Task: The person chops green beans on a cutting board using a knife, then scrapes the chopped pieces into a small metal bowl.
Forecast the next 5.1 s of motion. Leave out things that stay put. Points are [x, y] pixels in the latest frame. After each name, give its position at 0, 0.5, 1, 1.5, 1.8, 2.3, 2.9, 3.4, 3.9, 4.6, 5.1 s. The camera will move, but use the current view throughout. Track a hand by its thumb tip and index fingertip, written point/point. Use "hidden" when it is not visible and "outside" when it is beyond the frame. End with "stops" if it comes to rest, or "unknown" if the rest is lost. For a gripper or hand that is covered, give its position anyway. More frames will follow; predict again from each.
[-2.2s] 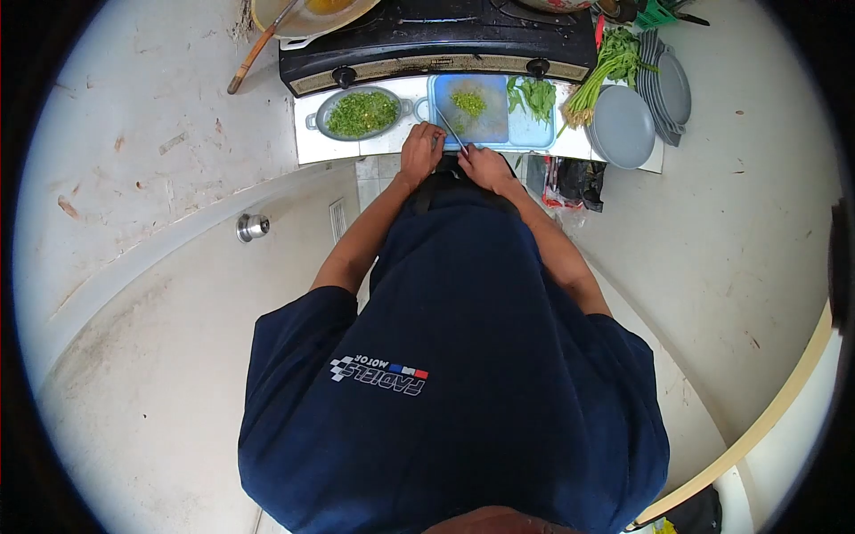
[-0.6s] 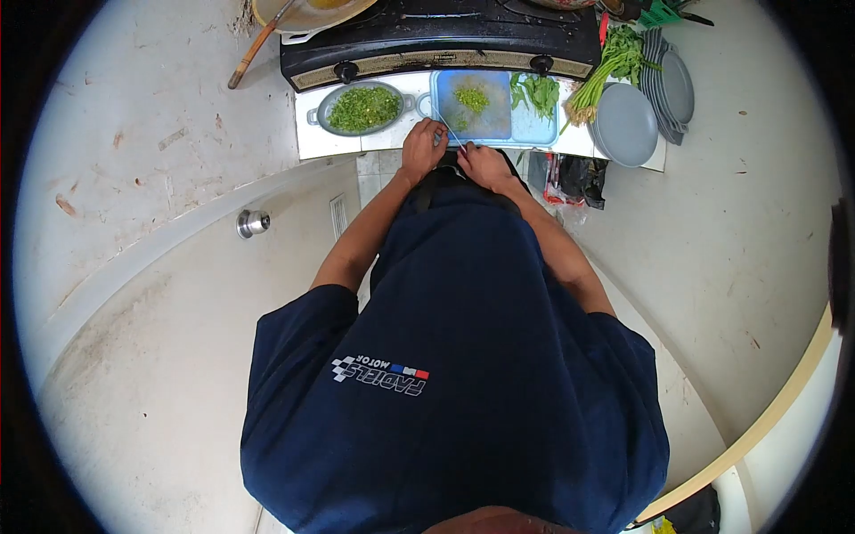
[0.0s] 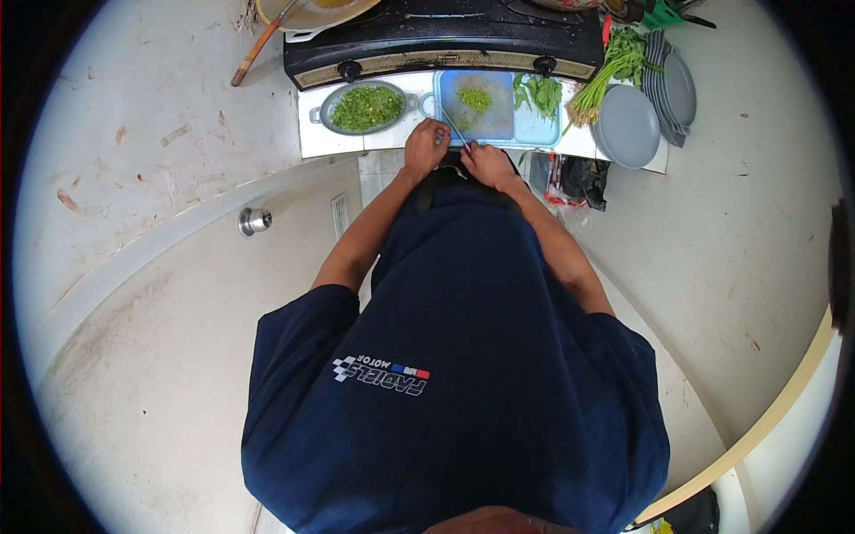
kitchen knife with red handle: [457, 131] [456, 133] [458, 139] [458, 134] [457, 136] [454, 136] [458, 134] [457, 135] [476, 112] [488, 127] [486, 127]
left hand: [447, 135]/[446, 131] [447, 134]/[446, 131] [447, 133]/[443, 130] [447, 132]/[434, 129] [448, 132]/[435, 130] [446, 133]/[436, 130] [447, 133]/[436, 130] [446, 134]/[434, 134] [453, 126]/[448, 106] [466, 129]/[467, 98] [481, 144]/[492, 123]
right hand: [462, 154]/[474, 152] [458, 151]/[470, 150] [463, 156]/[474, 154] [464, 156]/[476, 153] [463, 157]/[474, 154] [460, 155]/[473, 151] [466, 157]/[476, 153] [465, 156]/[475, 150] [486, 135]/[497, 131] [495, 147]/[508, 143] [497, 151]/[509, 148]

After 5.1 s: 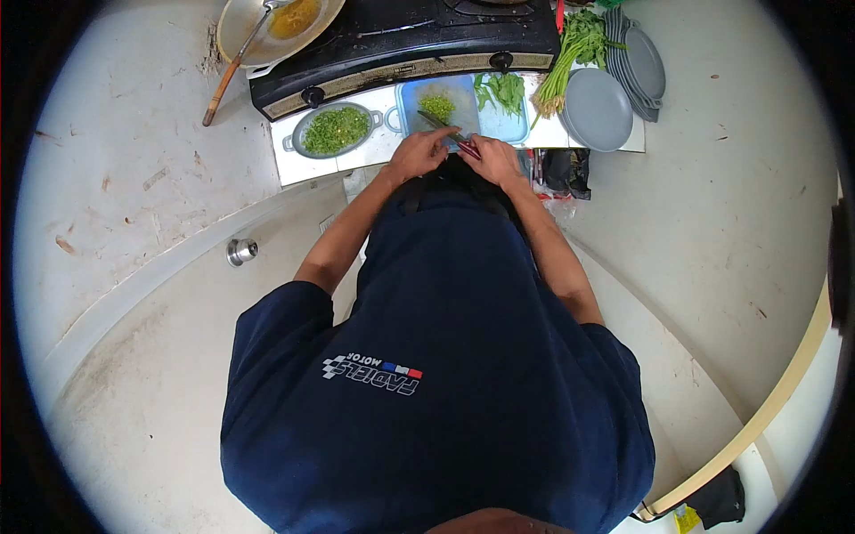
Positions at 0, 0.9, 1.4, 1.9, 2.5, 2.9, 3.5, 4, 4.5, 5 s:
kitchen knife with red handle: [449, 132] [458, 137] [447, 132] [447, 127] [450, 127] [447, 108] [453, 114] [452, 100] [439, 110] [436, 113]
left hand: [446, 150]/[455, 127] [418, 132]/[422, 114] [417, 133]/[413, 117] [423, 136]/[418, 115] [421, 132]/[414, 111] [414, 131]/[406, 111] [416, 118]/[407, 99] [415, 114]/[407, 97] [414, 117]/[406, 99] [411, 127]/[403, 107]
right hand: [463, 155]/[476, 150] [473, 158]/[484, 155] [470, 142]/[477, 137] [466, 137]/[473, 131] [471, 138]/[478, 131] [470, 114]/[477, 106] [477, 117]/[482, 107] [477, 103]/[481, 92] [461, 115]/[469, 110] [458, 122]/[465, 116]

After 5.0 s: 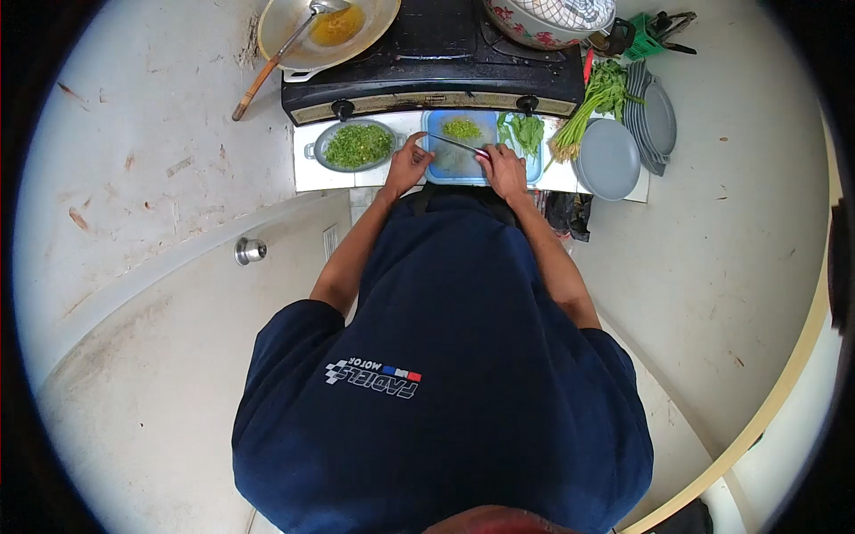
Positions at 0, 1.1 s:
right hand: [479, 158]/[486, 152] [493, 147]/[500, 138]

